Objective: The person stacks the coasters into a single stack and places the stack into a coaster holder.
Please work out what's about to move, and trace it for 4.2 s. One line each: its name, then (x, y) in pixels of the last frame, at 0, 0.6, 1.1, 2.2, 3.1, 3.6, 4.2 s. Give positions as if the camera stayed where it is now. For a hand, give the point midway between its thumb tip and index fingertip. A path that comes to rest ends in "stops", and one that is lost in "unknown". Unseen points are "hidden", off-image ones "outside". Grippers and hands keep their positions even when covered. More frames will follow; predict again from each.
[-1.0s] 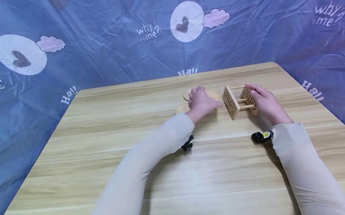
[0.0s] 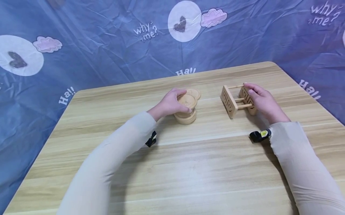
round wooden coaster: (186, 102) (185, 107) (185, 108) stops
left hand: (192, 100) (190, 106) (190, 108) (181, 86) (181, 91) (188, 92) (192, 93)

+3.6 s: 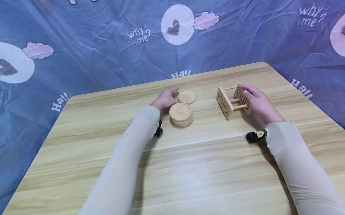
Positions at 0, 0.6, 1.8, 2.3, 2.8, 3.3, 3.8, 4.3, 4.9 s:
round wooden coaster: (187, 97) (187, 97) (185, 97) (183, 92) (179, 86) (178, 91) (179, 99) (181, 106) (180, 110)
left hand: (183, 94) (188, 95) (189, 95) (186, 91) (182, 87) (181, 91) (182, 100) (184, 107) (184, 111)

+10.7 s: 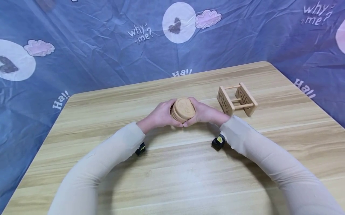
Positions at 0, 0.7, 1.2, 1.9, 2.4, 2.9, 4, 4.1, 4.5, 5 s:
stack of round wooden coasters: (183, 110) (183, 110) (183, 111) (186, 107) (187, 106) (194, 103) (223, 87) (224, 89) (229, 88) (233, 85)
left hand: (185, 113) (184, 113) (185, 115) (188, 110) (190, 110) (196, 107) (223, 95) (225, 94) (231, 92) (236, 90)
right hand: (187, 114) (188, 110) (188, 113) (192, 109) (192, 109) (199, 104) (219, 98) unknown

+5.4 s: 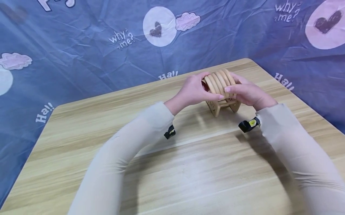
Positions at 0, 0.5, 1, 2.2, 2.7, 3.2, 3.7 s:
stack of round wooden coasters: (219, 83) (226, 83) (227, 84) (225, 89) stops
left hand: (222, 86) (229, 87) (230, 86) (228, 90) (227, 92) stops
right hand: (224, 82) (230, 83) (231, 84) (229, 87) (228, 90) stops

